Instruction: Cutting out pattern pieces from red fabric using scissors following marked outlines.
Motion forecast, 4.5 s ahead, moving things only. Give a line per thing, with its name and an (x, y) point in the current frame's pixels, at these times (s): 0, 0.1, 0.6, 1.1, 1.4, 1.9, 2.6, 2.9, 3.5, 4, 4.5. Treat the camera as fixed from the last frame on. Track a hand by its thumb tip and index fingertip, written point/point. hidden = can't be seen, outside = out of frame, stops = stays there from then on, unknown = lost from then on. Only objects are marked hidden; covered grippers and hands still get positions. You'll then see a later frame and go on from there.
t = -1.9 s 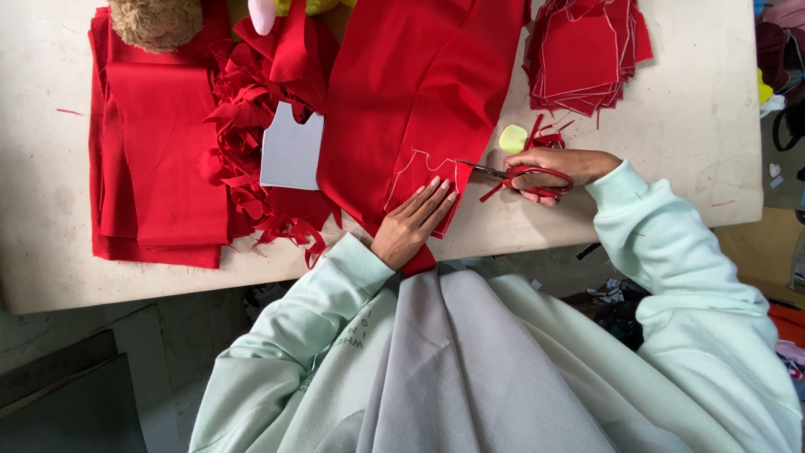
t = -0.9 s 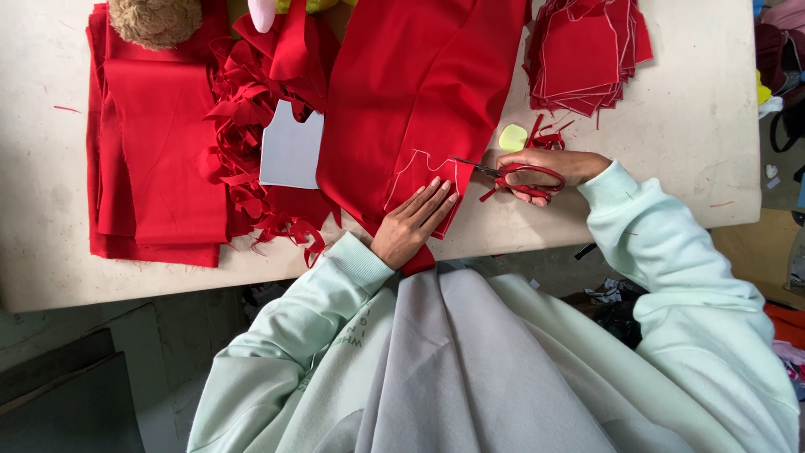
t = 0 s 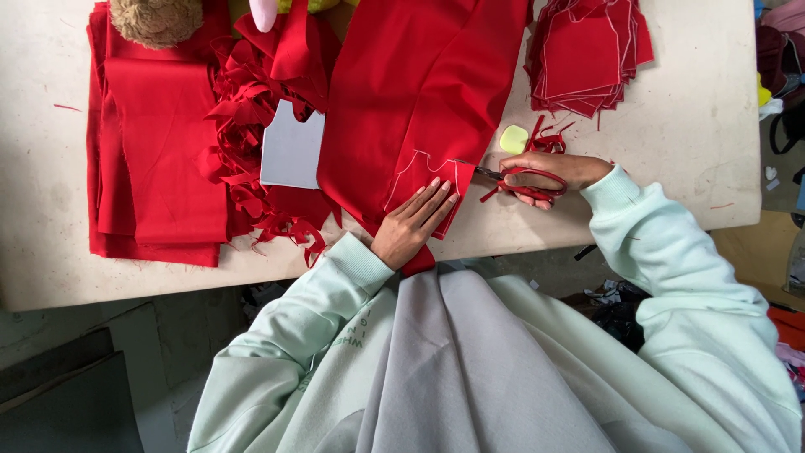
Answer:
red-handled scissors: (506, 179) (503, 174) (495, 171) (496, 171) (495, 172) (485, 167) (486, 173) (480, 165) (477, 164) (476, 163) (467, 160)
right hand: (502, 176)/(508, 192) (500, 174)/(506, 191) (492, 171)/(497, 185) (492, 175)/(497, 187) (492, 175)/(497, 188) (481, 167)/(487, 181) (482, 172)/(488, 186) (476, 165)/(487, 182) (472, 165)/(477, 180) (474, 161)/(481, 180) (461, 157)/(471, 175)

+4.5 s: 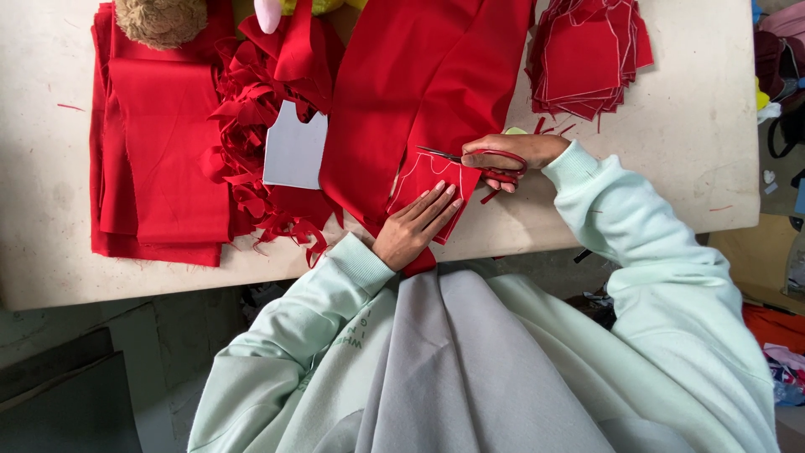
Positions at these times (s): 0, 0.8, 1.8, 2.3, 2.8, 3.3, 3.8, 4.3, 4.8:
red-handled scissors: (469, 162) (471, 162) (463, 161) (464, 160) (457, 159) (460, 160) (451, 157) (456, 160) (497, 164)
left hand: (441, 216)/(461, 201) (442, 218)/(462, 202) (444, 218)/(463, 202) (445, 220)/(466, 205) (445, 220)/(465, 205) (444, 220)/(464, 205) (445, 222)/(464, 206) (451, 226)/(464, 208) (437, 210)/(425, 163)
right hand: (463, 159)/(472, 177) (466, 161)/(470, 176) (456, 163)/(455, 173) (458, 159)/(463, 176) (454, 159)/(457, 172) (457, 163)/(461, 174) (449, 156)/(455, 173) (454, 164)/(465, 173) (495, 183)/(499, 177)

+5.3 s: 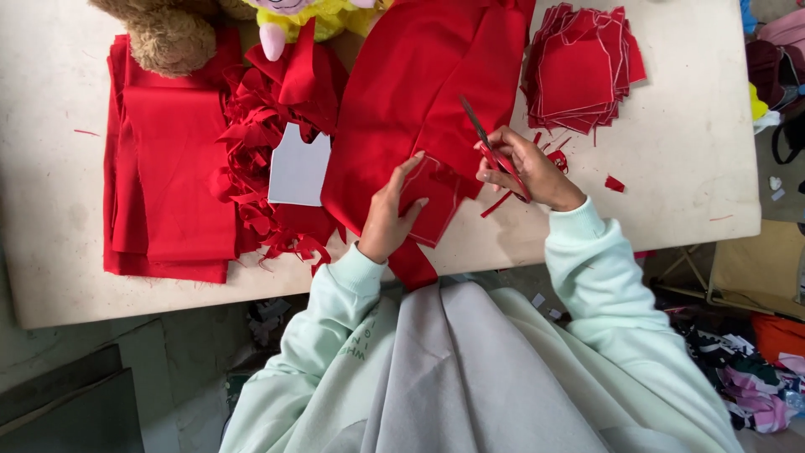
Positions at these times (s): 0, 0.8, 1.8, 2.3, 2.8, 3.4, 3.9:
red-handled scissors: (493, 154) (478, 136) (476, 193) stops
red fabric piece with chalk outline: (431, 199) (389, 138) (372, 111) (381, 116) (385, 120) (382, 118) (379, 116)
left hand: (425, 202)/(423, 157) (400, 157)/(405, 135) (396, 140)/(374, 98) (406, 147)/(386, 106) stops
right hand: (478, 178)/(480, 147) (456, 163)/(457, 123) (472, 235)/(459, 180) (470, 232)/(457, 181) (473, 234)/(459, 180) (475, 237)/(464, 187) (475, 235)/(467, 190)

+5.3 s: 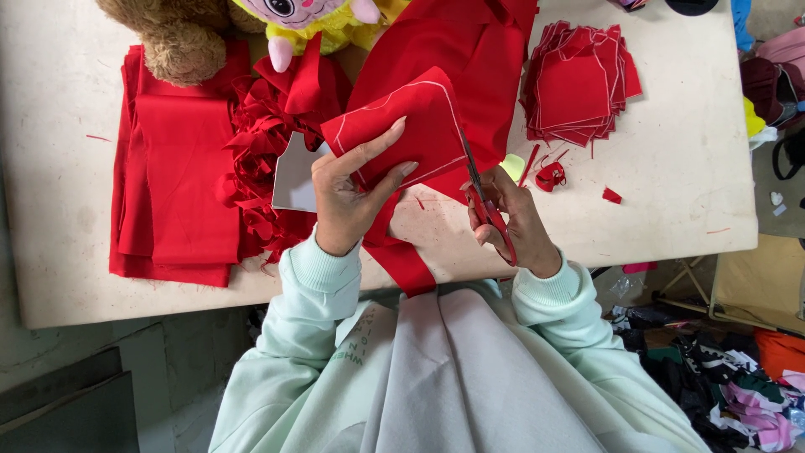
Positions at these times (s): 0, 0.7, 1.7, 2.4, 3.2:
red fabric piece with chalk outline: (396, 133) (396, 130) (408, 136) (409, 131) (417, 136)
left hand: (415, 167)/(401, 126) (417, 163)/(402, 124) (426, 172)/(416, 132) (426, 175)/(415, 133) (433, 178)/(418, 134)

